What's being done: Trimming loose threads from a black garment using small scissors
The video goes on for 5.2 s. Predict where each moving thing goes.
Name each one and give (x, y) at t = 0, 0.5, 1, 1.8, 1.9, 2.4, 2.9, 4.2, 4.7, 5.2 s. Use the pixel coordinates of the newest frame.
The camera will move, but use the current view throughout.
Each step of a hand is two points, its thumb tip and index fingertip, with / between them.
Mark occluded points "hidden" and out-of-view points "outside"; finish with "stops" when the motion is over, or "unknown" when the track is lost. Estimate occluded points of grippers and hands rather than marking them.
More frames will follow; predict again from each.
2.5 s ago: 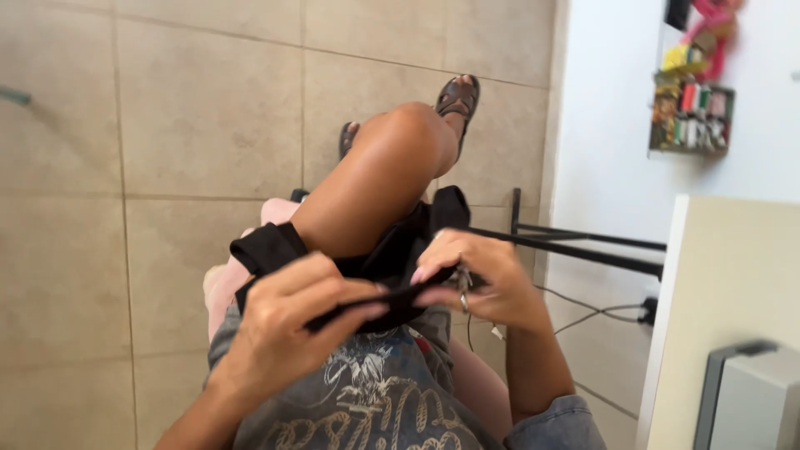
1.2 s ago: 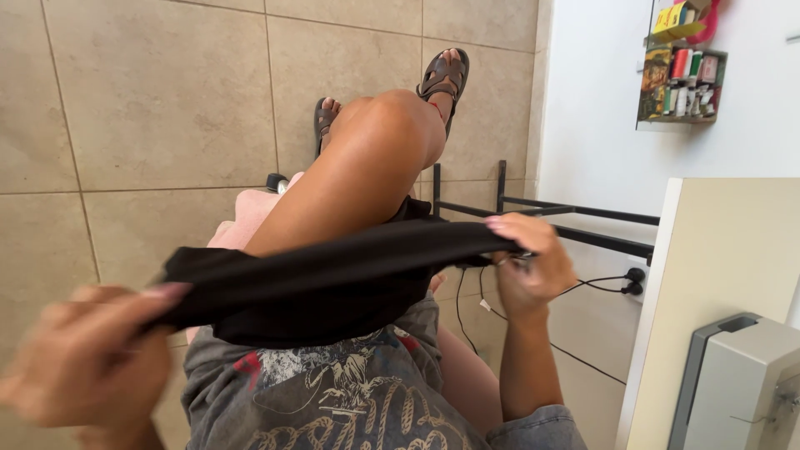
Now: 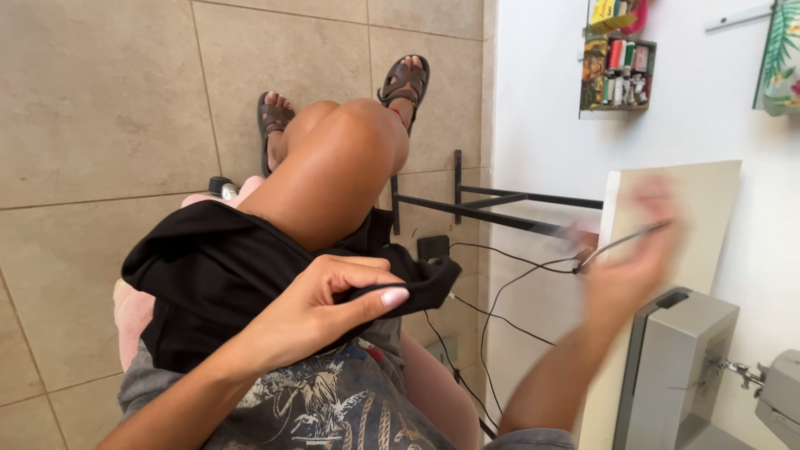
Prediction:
small metal scissors with ribbon: (625, 241) (664, 219) (667, 228) stops
left hand: (406, 294)/(385, 323) (422, 305)/(423, 324) (431, 302)/(447, 300) (416, 285)/(418, 275) (405, 277)/(401, 271) (403, 272)/(413, 253) (393, 264)/(385, 258) (387, 259)/(375, 248) (375, 252)/(373, 250) (394, 284)/(401, 268)
right hand: (570, 216)/(636, 199) (653, 210)/(675, 207) (443, 298)/(449, 284) (446, 282)/(439, 278) (418, 283)/(408, 285) (438, 277)/(440, 273) (407, 258)/(408, 265) (399, 260)/(396, 260) (402, 231)/(403, 234) (433, 267)/(392, 247)

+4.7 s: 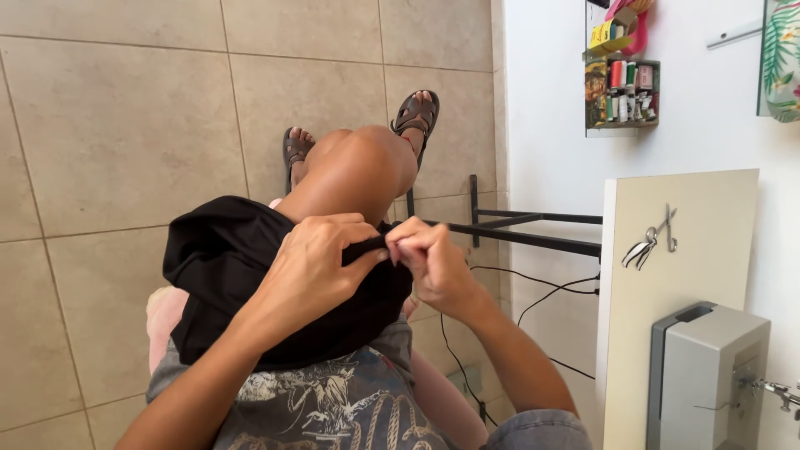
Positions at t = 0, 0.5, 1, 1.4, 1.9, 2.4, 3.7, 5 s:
black garment: (256, 273) (259, 269) (320, 309) (321, 311) (308, 299) (296, 290) (289, 290) (285, 284)
left hand: (375, 257)/(374, 256) (388, 282)/(396, 268) (380, 287)/(377, 285) (310, 291)/(280, 302) (155, 313)/(149, 333) (393, 435)/(379, 387) (431, 323)/(423, 304) (411, 306)/(404, 304)
right hand: (399, 237)/(402, 241) (423, 265)/(391, 252) (426, 277)/(430, 281) (458, 261)/(466, 272) (473, 288)/(485, 312) (460, 312)/(459, 331) (440, 300)/(448, 300) (625, 227)/(659, 218)

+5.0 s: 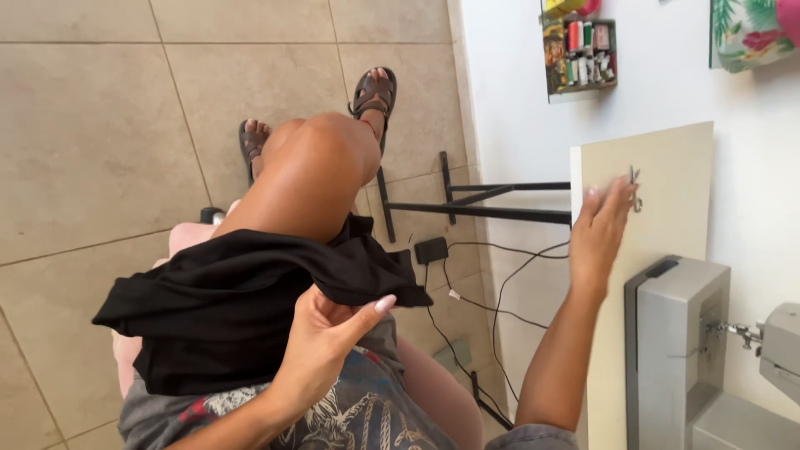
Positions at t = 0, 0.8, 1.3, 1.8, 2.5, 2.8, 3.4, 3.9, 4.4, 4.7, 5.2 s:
black garment: (250, 294) (253, 292) (250, 295) (263, 293) (267, 293) (267, 295) (260, 294) (237, 305) (232, 317) (237, 309) (226, 313)
small metal scissors with ribbon: (634, 191) (623, 204) (546, 254) (424, 344) (435, 339) (441, 334) (476, 325) (516, 319) (553, 329) (429, 377) (448, 316)
left hand: (388, 300)/(380, 298) (388, 301)/(387, 305) (389, 297)/(391, 305) (390, 298)/(392, 297) (392, 300)/(393, 304) (392, 305)/(394, 311) (385, 311)/(378, 285) (389, 315)/(386, 313) (386, 313)/(385, 345) (396, 318)/(399, 335) (404, 334)/(396, 336)
right hand: (594, 191)/(626, 179) (627, 209)/(631, 208) (555, 243)/(523, 220) (405, 384)/(380, 362) (429, 373)/(386, 357) (434, 365)/(397, 347) (417, 307)/(444, 307) (445, 310)/(480, 281) (536, 342)/(565, 221) (417, 443)/(420, 372) (431, 303)/(468, 295)

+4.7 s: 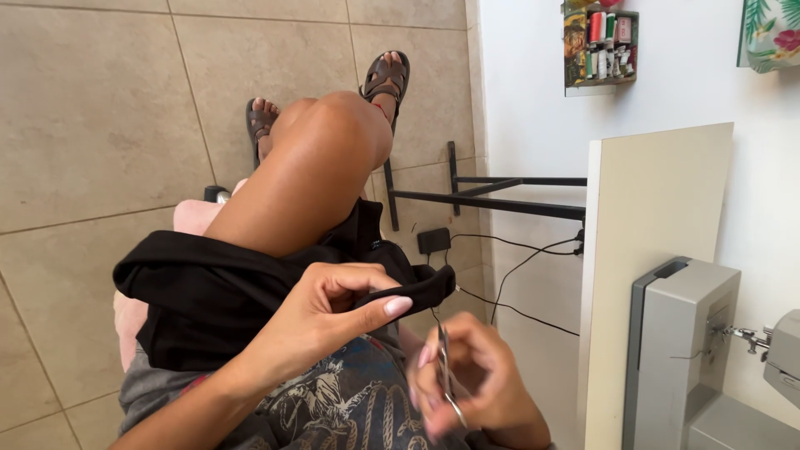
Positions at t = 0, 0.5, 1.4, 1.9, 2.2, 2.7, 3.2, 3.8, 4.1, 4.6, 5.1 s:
small metal scissors with ribbon: (445, 365) (494, 294) (433, 273) (497, 301) (427, 355) (429, 355) (430, 352) (424, 350) (435, 350) (440, 363) (466, 315)
left hand: (408, 304)/(409, 321) (415, 321)/(407, 322) (406, 318)/(405, 312) (398, 316)/(407, 308) (397, 314)/(406, 309) (399, 321)/(411, 311) (402, 324)/(414, 310) (405, 323)/(416, 313) (405, 328)/(417, 311) (395, 319)/(416, 320) (388, 322)/(403, 319)
right hand: (424, 429)/(428, 359) (444, 291)/(481, 285) (407, 282)/(420, 267) (463, 321)/(487, 272) (451, 410)/(384, 352) (450, 402)/(383, 354) (452, 393)/(384, 354) (428, 402)/(390, 363) (431, 395)/(402, 351) (471, 413)/(391, 368) (421, 322)/(433, 285)

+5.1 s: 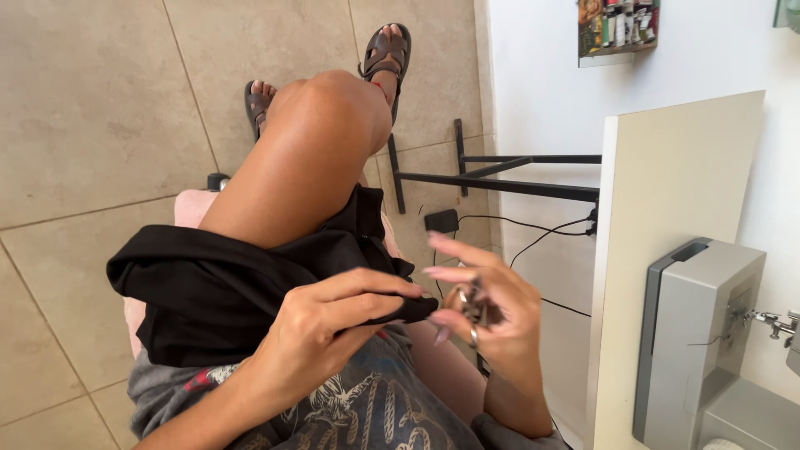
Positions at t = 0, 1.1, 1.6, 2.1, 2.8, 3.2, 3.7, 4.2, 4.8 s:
black garment: (244, 285) (247, 285) (244, 288) (228, 288) (245, 284) (249, 288) stops
small metal scissors with ribbon: (472, 306) (468, 335) (484, 319) (515, 257) (479, 264) (530, 322) (513, 328) (536, 301) (533, 283)
left hand: (390, 315)/(406, 312) (409, 309)/(405, 311) (402, 308)/(407, 288) (377, 290)/(369, 286) (397, 285)/(359, 322) (407, 293)/(370, 326) (415, 300)/(369, 330) (413, 296)/(373, 329) (414, 297)/(361, 322)
right hand: (425, 313)/(437, 275) (423, 312)/(418, 309) (439, 312)/(433, 307) (497, 245)/(484, 256) (445, 281)/(434, 243) (474, 300)/(501, 298) (511, 328)/(475, 313) (479, 290)/(498, 299) (484, 263)/(513, 273)

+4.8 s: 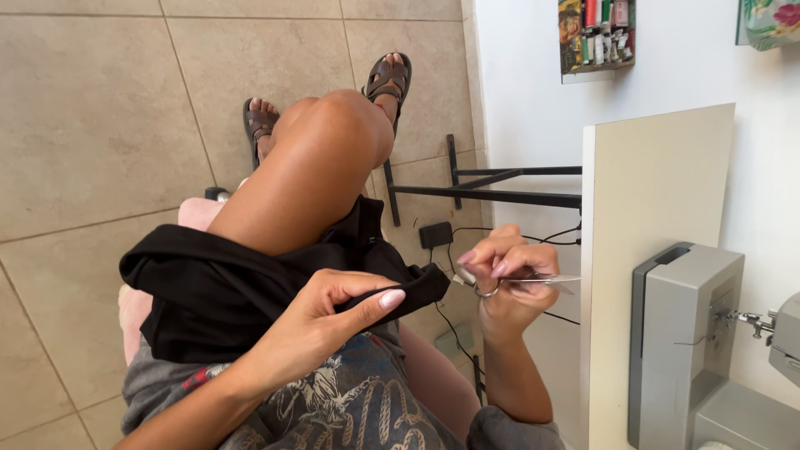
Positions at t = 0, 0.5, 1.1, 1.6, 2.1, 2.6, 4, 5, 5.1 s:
black garment: (248, 288) (249, 287) (246, 286) (236, 283) (351, 272) (365, 276) (341, 291) stops
small metal scissors with ribbon: (519, 281) (508, 316) (488, 311) (599, 203) (678, 158) (635, 171) (713, 203) stops
left hand: (404, 293)/(354, 318) (409, 303)/(424, 314) (414, 315)/(409, 314) (394, 284)/(390, 282) (380, 285)/(369, 290) (376, 284)/(371, 290) (395, 287)/(391, 287) (391, 280)/(376, 283) (393, 281)/(378, 283)
right hand: (472, 263)/(500, 272) (443, 304)/(478, 309) (428, 330)/(469, 322) (585, 180)/(645, 158) (644, 173)/(714, 113) (633, 201)/(647, 156) (415, 281)/(421, 275) (429, 265)/(407, 262) (421, 265)/(414, 265)

